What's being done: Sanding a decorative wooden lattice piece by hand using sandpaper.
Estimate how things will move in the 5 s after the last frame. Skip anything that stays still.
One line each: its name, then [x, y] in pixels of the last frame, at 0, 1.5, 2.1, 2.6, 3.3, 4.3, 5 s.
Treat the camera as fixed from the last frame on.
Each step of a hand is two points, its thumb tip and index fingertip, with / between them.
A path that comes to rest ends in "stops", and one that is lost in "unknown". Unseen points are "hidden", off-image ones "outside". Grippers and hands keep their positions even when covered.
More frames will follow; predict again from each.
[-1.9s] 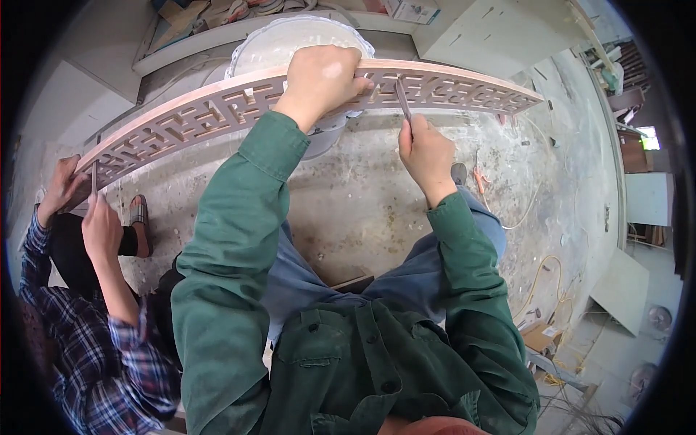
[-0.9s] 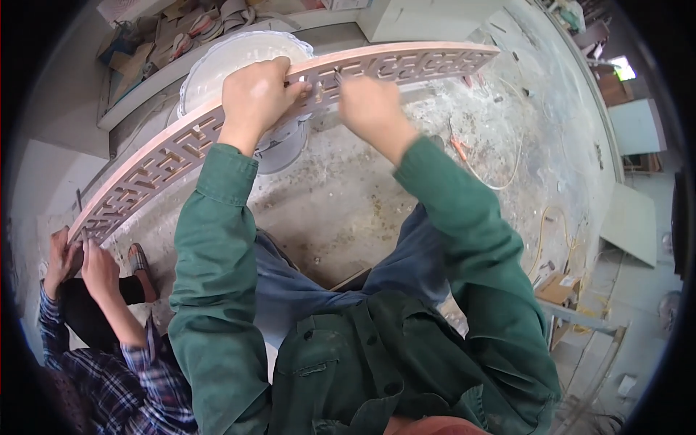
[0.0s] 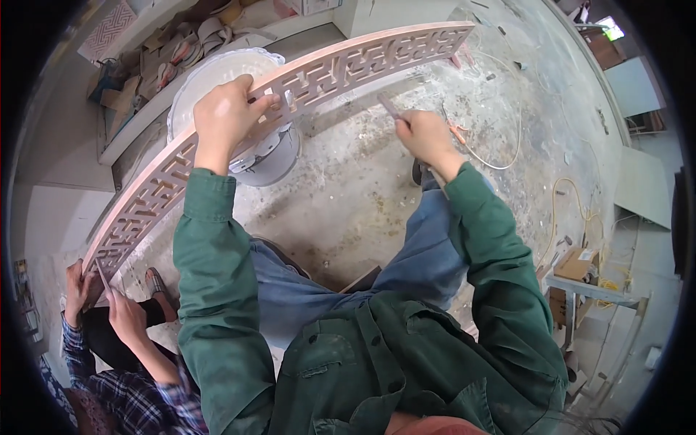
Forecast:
sandpaper-wrapped wooden stick: [400, 120] [373, 73] [368, 94] [343, 130] [331, 134] [316, 120] [321, 113]
long wooden lattice panel: [248, 113] [280, 91] [279, 94] [246, 116] [242, 112] [243, 115] [242, 121]
left hand: [275, 97]/[246, 100] [327, 78]/[293, 76] [322, 78]/[293, 74] [277, 107]/[264, 102] [289, 107]/[274, 75] [282, 102]/[262, 79] [280, 109]/[259, 104]
right hand: [394, 122]/[397, 125] [378, 84]/[379, 88] [370, 103]/[378, 107] [340, 130]/[348, 140] [326, 132]/[330, 147] [336, 136]/[310, 111] [339, 136]/[320, 101]

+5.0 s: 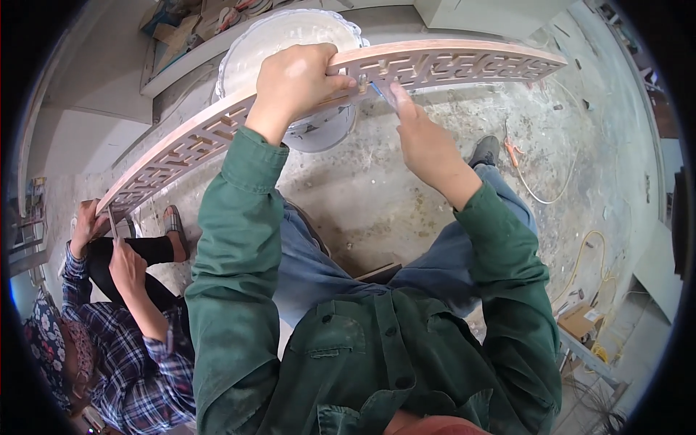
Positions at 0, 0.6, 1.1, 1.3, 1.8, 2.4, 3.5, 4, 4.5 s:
long wooden lattice panel: [304, 87] [305, 89] [307, 82] [305, 88] [299, 90] stops
left hand: [350, 85]/[327, 74] [351, 84]/[330, 73] [351, 83]/[328, 72] [351, 84]/[328, 73] [352, 79]/[333, 67] [352, 83]/[334, 67] [357, 79]/[336, 66] [348, 71]/[332, 64] [348, 73]/[333, 66]
right hand: [404, 130]/[394, 88] [406, 128]/[389, 94] [390, 119]/[385, 87] [393, 134]/[392, 101] [402, 122]/[392, 90] [405, 125]/[392, 94] [401, 126]/[389, 95] [404, 124]/[389, 89] [402, 113]/[391, 82]

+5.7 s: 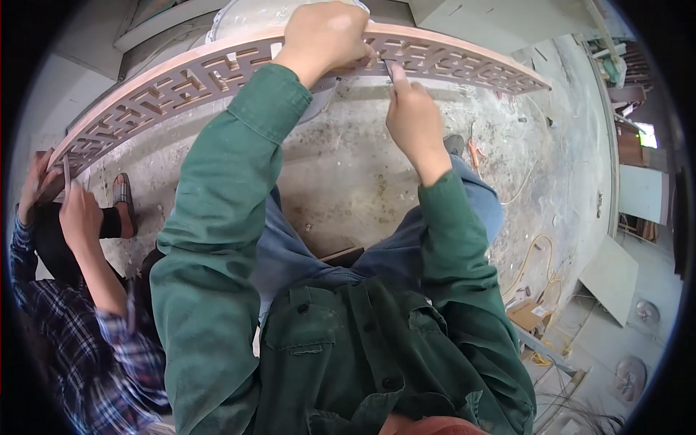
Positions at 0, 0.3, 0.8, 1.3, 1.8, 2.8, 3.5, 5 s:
sandpaper-wrapped wooden stick: [393, 76] [397, 78] [399, 93] [394, 91] [395, 110] [385, 111] [390, 108] [372, 210]
long wooden lattice panel: [301, 53] [300, 50] [296, 60] [296, 51] [298, 56] [298, 60] [299, 55] [252, 56]
left hand: [368, 52]/[349, 36] [367, 44]/[352, 32] [369, 53]/[352, 39] [368, 51]/[355, 34] [366, 50]/[355, 36] [370, 53]/[350, 39] [373, 55]/[351, 40] [307, 202]/[298, 192]
right hand: [399, 99]/[395, 66] [397, 87]/[396, 65] [395, 102]/[400, 83] [392, 104]/[393, 81] [393, 80]/[389, 67] [384, 74]/[385, 76] [386, 68]/[387, 72] [368, 191]/[367, 201]

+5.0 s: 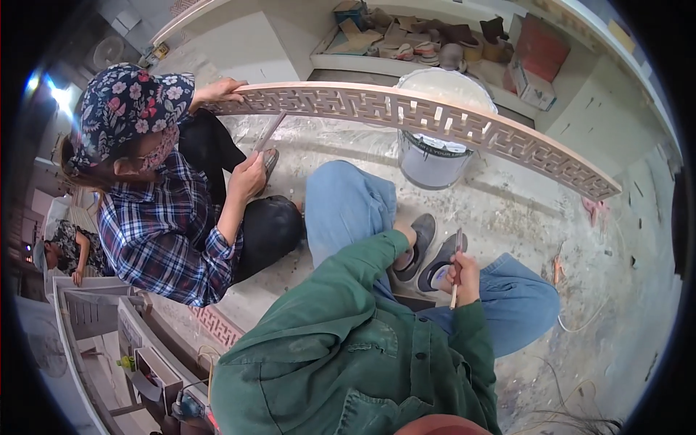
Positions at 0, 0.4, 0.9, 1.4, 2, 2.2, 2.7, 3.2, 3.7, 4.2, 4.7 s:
sandpaper-wrapped wooden stick: [457, 268] [457, 275] [452, 269] [453, 271] [435, 228] [429, 216] [411, 212] [482, 244] [487, 207] [483, 177] [489, 173]
long wooden lattice panel: [419, 112] [419, 112] [419, 112] [419, 112] [419, 112] [419, 112] [419, 112] [419, 112] [419, 112] [439, 128] [438, 131]
left hand: [407, 252]/[403, 241] [410, 254]/[405, 250] [412, 253]/[406, 247] [415, 256]/[409, 251] [429, 202]/[444, 208] [423, 201]/[432, 207] [406, 198]/[412, 198] [491, 183]/[480, 142] [493, 131]/[497, 119] [481, 134]/[459, 121] [476, 138]/[458, 123]
right hand: [460, 251]/[456, 259] [460, 259]/[458, 264] [455, 255]/[451, 263] [455, 254]/[452, 260] [440, 219]/[431, 211] [427, 221]/[430, 211] [416, 226]/[417, 209] [482, 243]/[487, 235] [486, 217]/[489, 200] [484, 178]/[487, 163] [488, 173]/[489, 157]

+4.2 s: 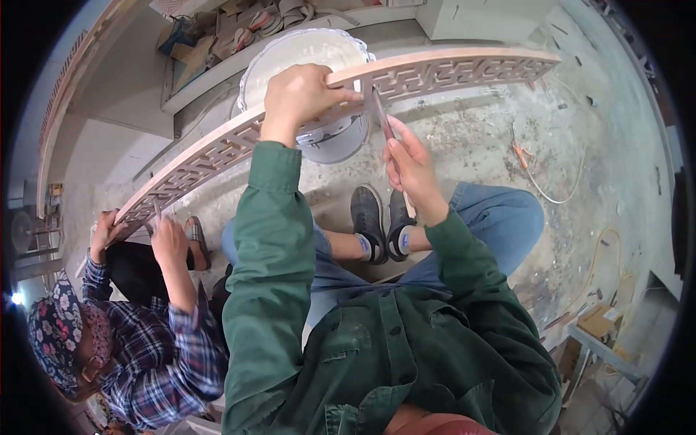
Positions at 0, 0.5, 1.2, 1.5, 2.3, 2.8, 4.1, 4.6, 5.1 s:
sandpaper-wrapped wooden stick: [390, 139] [395, 132] [381, 136] [379, 125] [385, 131] [388, 139] [395, 142] [394, 133] [424, 179]
long wooden lattice panel: [318, 99] [319, 104] [302, 107] [304, 107] [318, 102] [312, 103] [325, 101] [323, 101] [305, 109]
left hand: [360, 95]/[327, 94] [358, 102]/[327, 96] [348, 101]/[316, 99] [351, 101]/[316, 98] [354, 100]/[319, 94] [352, 100]/[318, 94] [360, 97]/[328, 89] [357, 96]/[327, 88] [355, 99]/[342, 79]
right hand: [393, 141]/[387, 118] [393, 135]/[387, 111] [377, 138]/[373, 113] [375, 132]/[373, 110] [378, 116]/[378, 117] [376, 128]/[382, 123] [390, 131]/[394, 128] [389, 123]/[388, 129] [421, 187]/[424, 176]

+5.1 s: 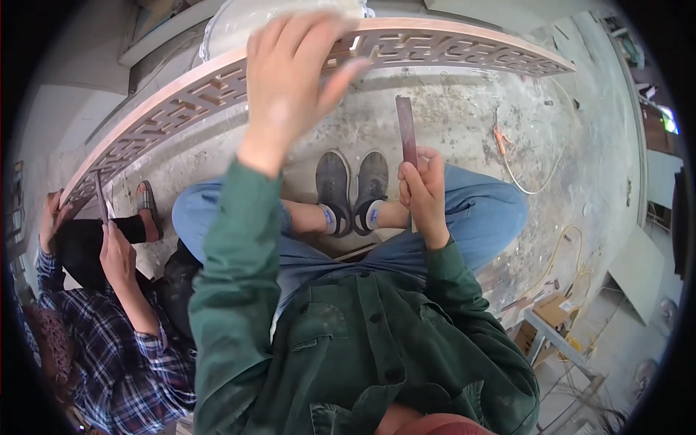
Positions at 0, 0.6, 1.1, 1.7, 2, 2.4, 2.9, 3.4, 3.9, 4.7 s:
sandpaper-wrapped wooden stick: [410, 159] [358, 185] [368, 190] [399, 103] [382, 92] [405, 96] [389, 113] [393, 105] [393, 97] [393, 104]
long wooden lattice panel: [309, 53] [309, 53] [309, 53] [288, 58] [267, 72] [242, 78] [238, 80] [233, 79] [235, 79] [242, 79]
left hand: [352, 59]/[343, 31] [346, 152]/[372, 156] [360, 153]/[384, 158] [367, 3]/[334, 15] [361, 10]/[323, 29] [373, 18]/[336, 32] [372, 19]/[337, 35] [381, 32]/[332, 37] [368, 57]/[333, 42] [366, 57]/[328, 41]
right hand: [405, 167]/[409, 155] [378, 185]/[364, 170] [370, 193]/[359, 163] [395, 118]/[398, 92] [387, 116]/[390, 89] [404, 109]/[406, 87] [383, 109]/[379, 86] [394, 87]/[379, 81] [392, 71]/[374, 68] [390, 71]/[379, 74]

